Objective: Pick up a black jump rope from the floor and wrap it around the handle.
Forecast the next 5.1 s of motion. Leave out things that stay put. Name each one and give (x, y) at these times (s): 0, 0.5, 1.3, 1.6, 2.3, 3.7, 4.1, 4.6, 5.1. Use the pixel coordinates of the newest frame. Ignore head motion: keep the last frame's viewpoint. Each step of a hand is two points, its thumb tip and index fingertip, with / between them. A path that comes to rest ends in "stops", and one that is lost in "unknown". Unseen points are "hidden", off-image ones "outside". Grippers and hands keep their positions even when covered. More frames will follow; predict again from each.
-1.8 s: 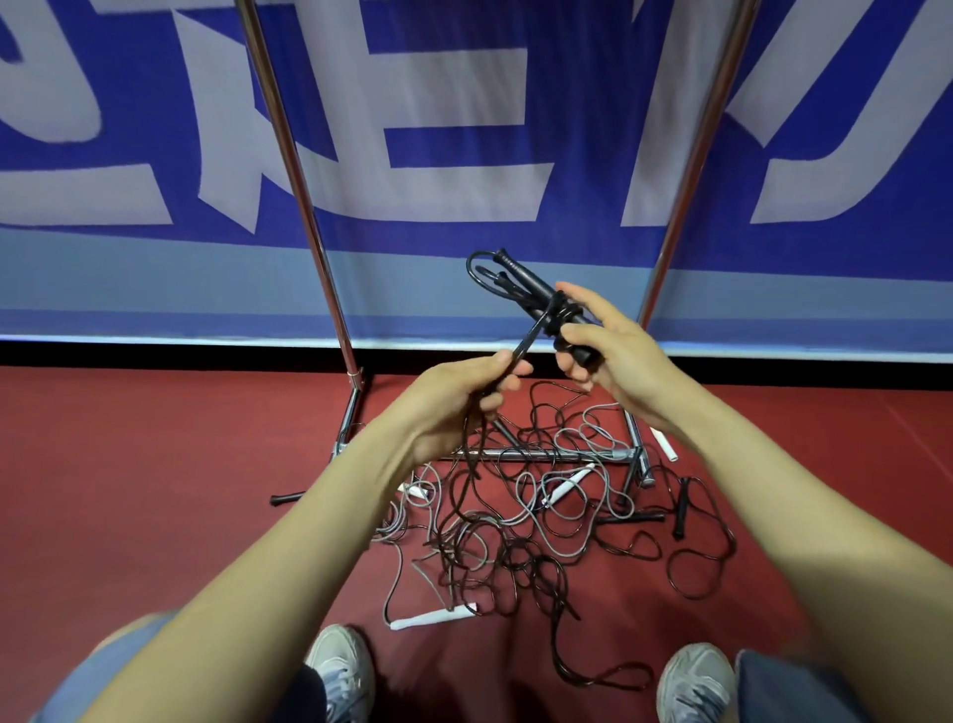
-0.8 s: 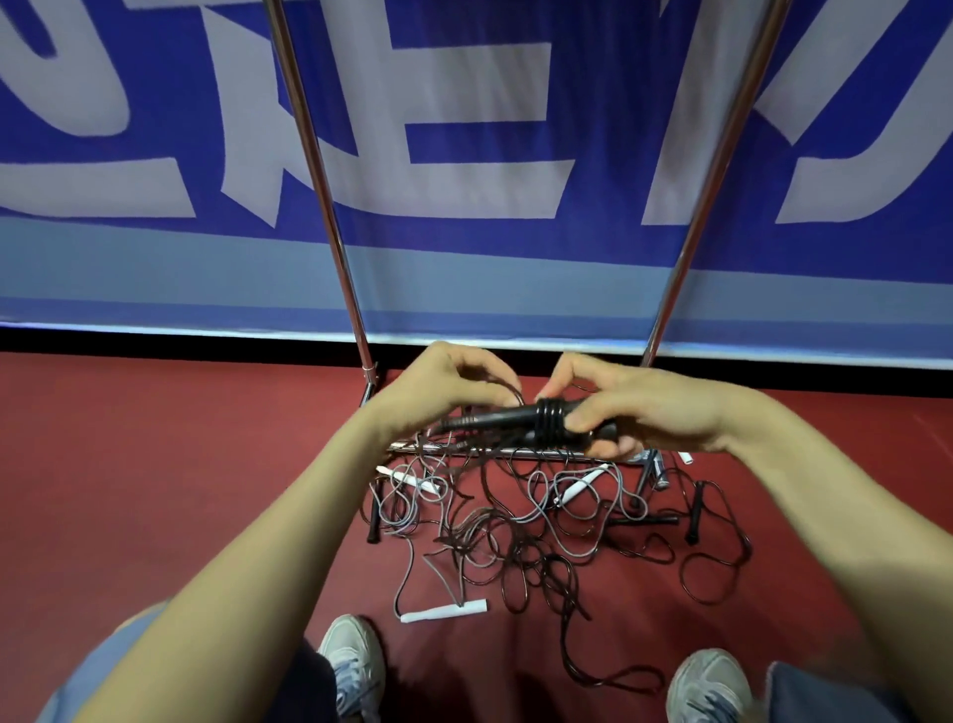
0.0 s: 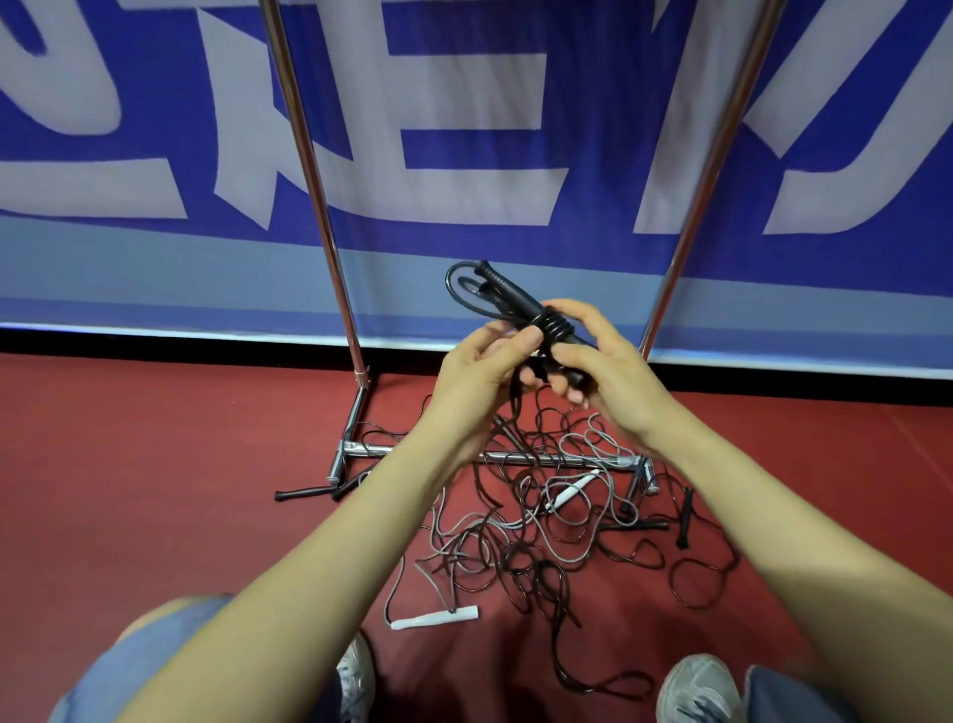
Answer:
black jump rope: (539, 325) (536, 340) (521, 344) (521, 340) (565, 309) (513, 387) (530, 405) (544, 346) (561, 327)
left hand: (536, 333)/(535, 331) (531, 346)/(545, 357) (526, 362)/(531, 355) (536, 363)/(536, 356) (515, 375)/(527, 416) (486, 377)/(490, 381) (535, 381)/(525, 388) (480, 359)/(468, 366) (529, 342)/(530, 371)
right hand: (554, 347)/(539, 306) (544, 364)/(541, 322) (537, 385)/(505, 349) (528, 333)/(514, 338) (575, 309)/(560, 286) (530, 372)/(536, 368) (529, 417)/(520, 396) (553, 358)/(555, 325) (564, 341)/(565, 306)

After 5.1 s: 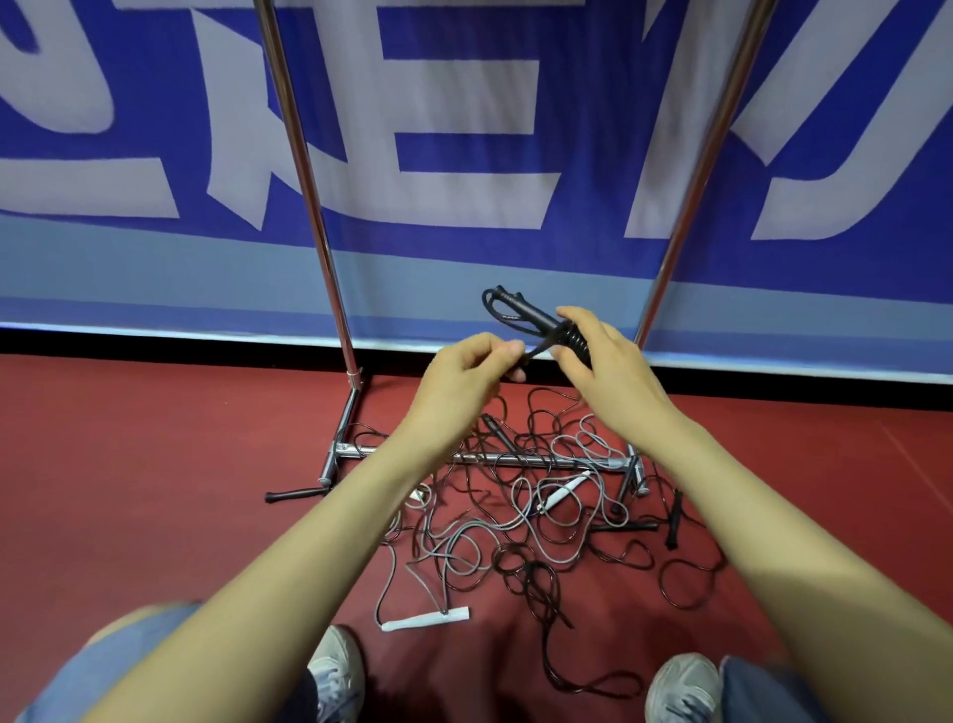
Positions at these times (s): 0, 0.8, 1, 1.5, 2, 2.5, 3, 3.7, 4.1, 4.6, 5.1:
black jump rope: (551, 328) (552, 307) (550, 311) (539, 315) (559, 297) (522, 340) (520, 411) (549, 339) (563, 323) (548, 320) (544, 330)
left hand: (519, 342)/(519, 371) (503, 337)/(516, 347) (512, 348)/(519, 355) (514, 352)/(532, 321) (510, 342)/(528, 376) (515, 372)/(476, 396) (521, 391)/(505, 384) (489, 344)/(482, 346) (504, 332)/(534, 374) (514, 344)/(521, 339) (521, 361)/(542, 343)
right hand: (553, 343)/(555, 308) (552, 320)/(549, 307) (549, 325)/(544, 311) (551, 322)/(533, 314) (570, 290)/(554, 279) (546, 311)/(507, 312) (515, 428)/(506, 400) (544, 353)/(556, 327) (552, 334)/(563, 319) (553, 315)/(552, 313) (550, 307)/(551, 318)

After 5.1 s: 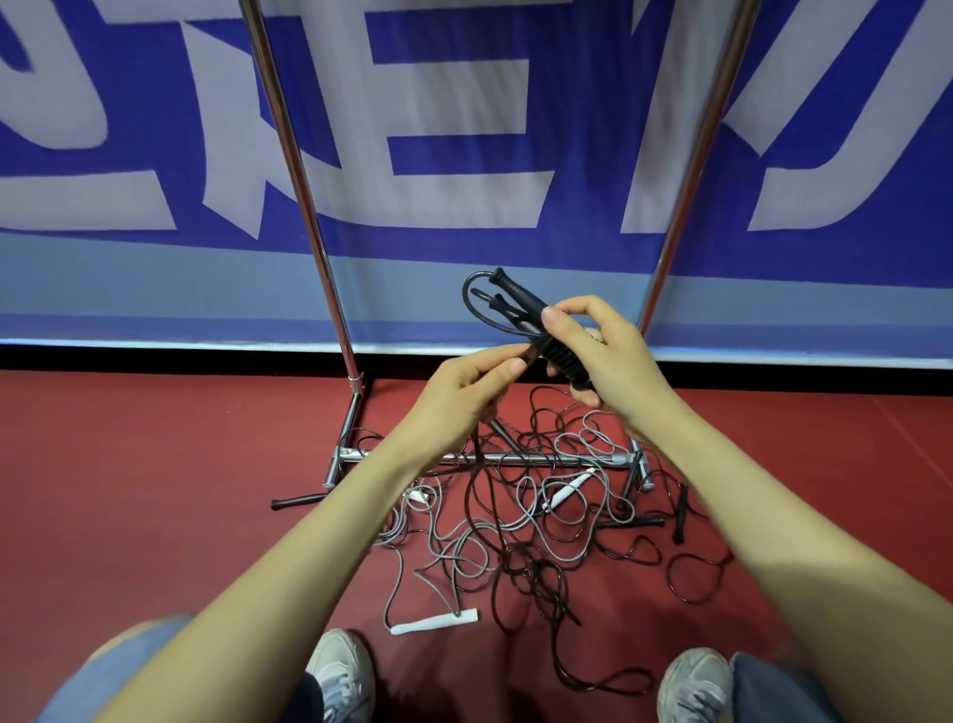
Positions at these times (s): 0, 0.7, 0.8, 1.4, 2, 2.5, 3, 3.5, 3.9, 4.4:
black jump rope: (542, 329) (549, 329) (534, 341) (516, 465) (567, 344) (584, 326) (556, 343) (551, 352) (567, 311) (566, 318)
left hand: (520, 361)/(541, 342) (506, 400)/(513, 393) (484, 367)/(489, 363) (507, 434)/(503, 431) (526, 401)/(532, 404) (509, 424)/(503, 421) (533, 374)/(553, 379) (513, 352)/(520, 340) (517, 370)/(543, 383) (501, 322)/(532, 353)
right hand: (546, 306)/(548, 317) (560, 298)/(553, 304) (546, 316)/(541, 318) (500, 479)/(518, 450) (554, 352)/(562, 322) (576, 337)/(586, 307) (550, 351)/(552, 314) (542, 364)/(546, 319) (557, 323)/(555, 308) (565, 303)/(551, 298)

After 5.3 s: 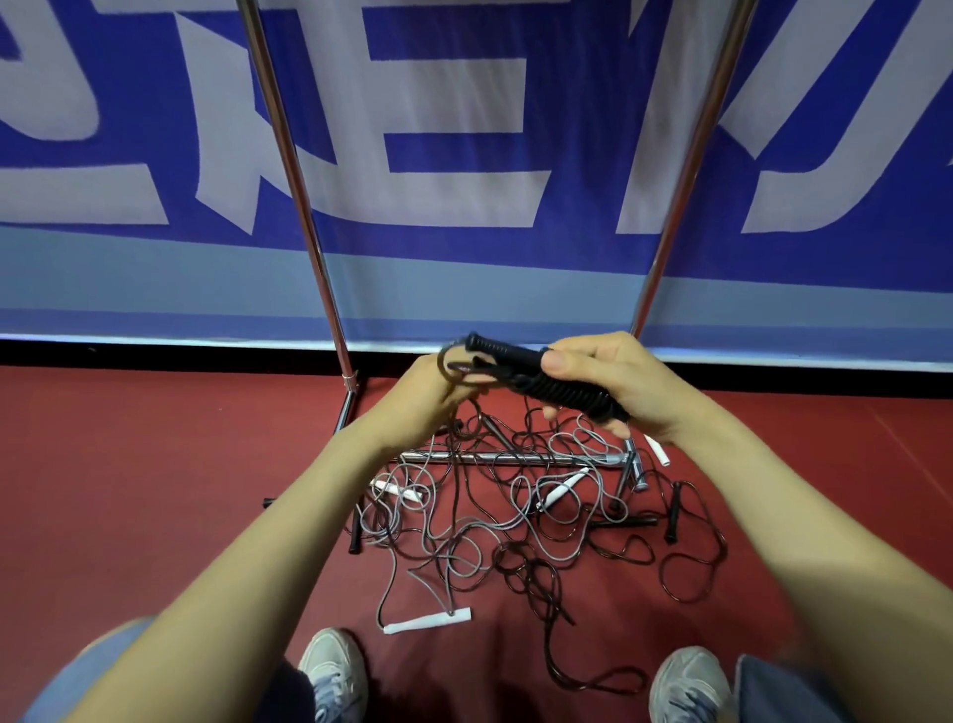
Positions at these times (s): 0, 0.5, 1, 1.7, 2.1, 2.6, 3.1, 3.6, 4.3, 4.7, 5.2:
black jump rope: (543, 382) (540, 426) (561, 343) (607, 309) (559, 342) (571, 332) (552, 341) (576, 322) (561, 386) (557, 457) (566, 355)
left hand: (494, 378)/(506, 378) (517, 399)/(515, 398) (520, 418)/(506, 422) (495, 431)/(465, 392) (523, 340)/(508, 343) (533, 374)/(559, 374) (535, 401)/(514, 382) (515, 351)/(529, 331) (486, 381)/(500, 381) (526, 434)/(525, 429) (538, 362)/(543, 346)
right hand: (535, 357)/(530, 382) (513, 440)/(505, 410) (555, 350)/(555, 309) (603, 320)/(609, 289) (557, 360)/(553, 312) (564, 346)/(565, 300) (539, 362)/(531, 317) (568, 315)/(563, 299) (553, 361)/(545, 361) (533, 453)/(533, 445) (545, 361)/(542, 341)

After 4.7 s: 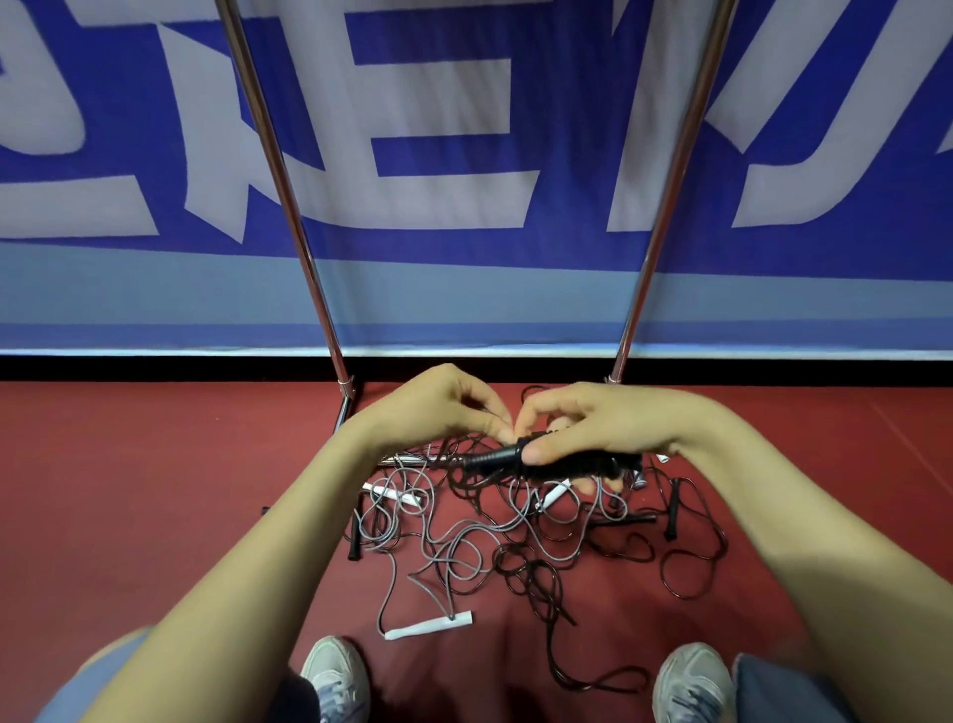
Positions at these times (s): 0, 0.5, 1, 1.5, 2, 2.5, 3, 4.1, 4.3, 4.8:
black jump rope: (548, 459) (554, 356) (545, 341) (548, 346) (543, 369) (547, 389) (558, 439) (552, 343) stops
left hand: (516, 436)/(515, 432) (527, 364)/(532, 347) (517, 352)/(535, 355) (491, 333)/(502, 343) (496, 378)/(506, 378) (505, 398)/(487, 399) (519, 400)/(517, 415) (512, 359)/(510, 330) (500, 363)/(505, 372) (487, 367)/(475, 369)
right hand: (523, 456)/(523, 447) (534, 362)/(531, 343) (532, 315)/(525, 309) (539, 327)/(535, 306) (531, 349)/(504, 328) (535, 380)/(519, 360) (520, 440)/(532, 422) (532, 350)/(532, 320) stops

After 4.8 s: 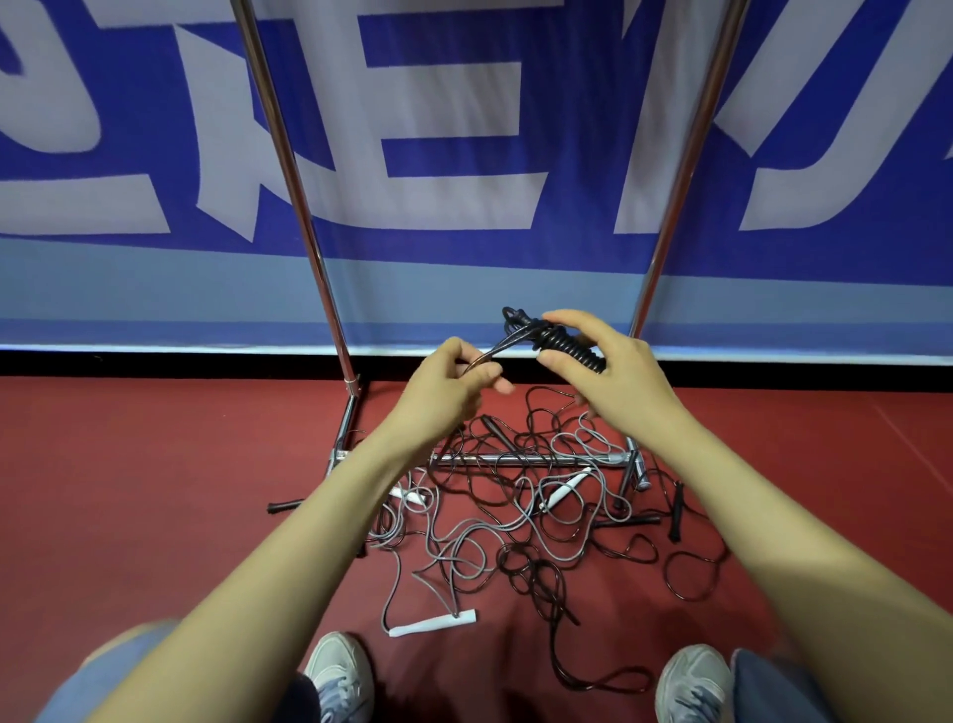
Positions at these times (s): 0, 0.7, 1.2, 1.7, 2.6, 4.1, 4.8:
black jump rope: (563, 343) (574, 361) (566, 416) (560, 413) (578, 352) (558, 394) (542, 361)
left hand: (497, 366)/(485, 368) (512, 366)/(530, 381) (497, 397)/(496, 405) (525, 382)/(534, 379) (519, 381)/(537, 370) (523, 376)/(532, 361) (513, 363)/(508, 360)
right hand: (543, 350)/(543, 315) (562, 330)/(539, 311) (538, 410)/(519, 389) (532, 423)/(513, 374) (552, 339)/(548, 298) (529, 403)/(524, 336) (522, 375)/(529, 313)

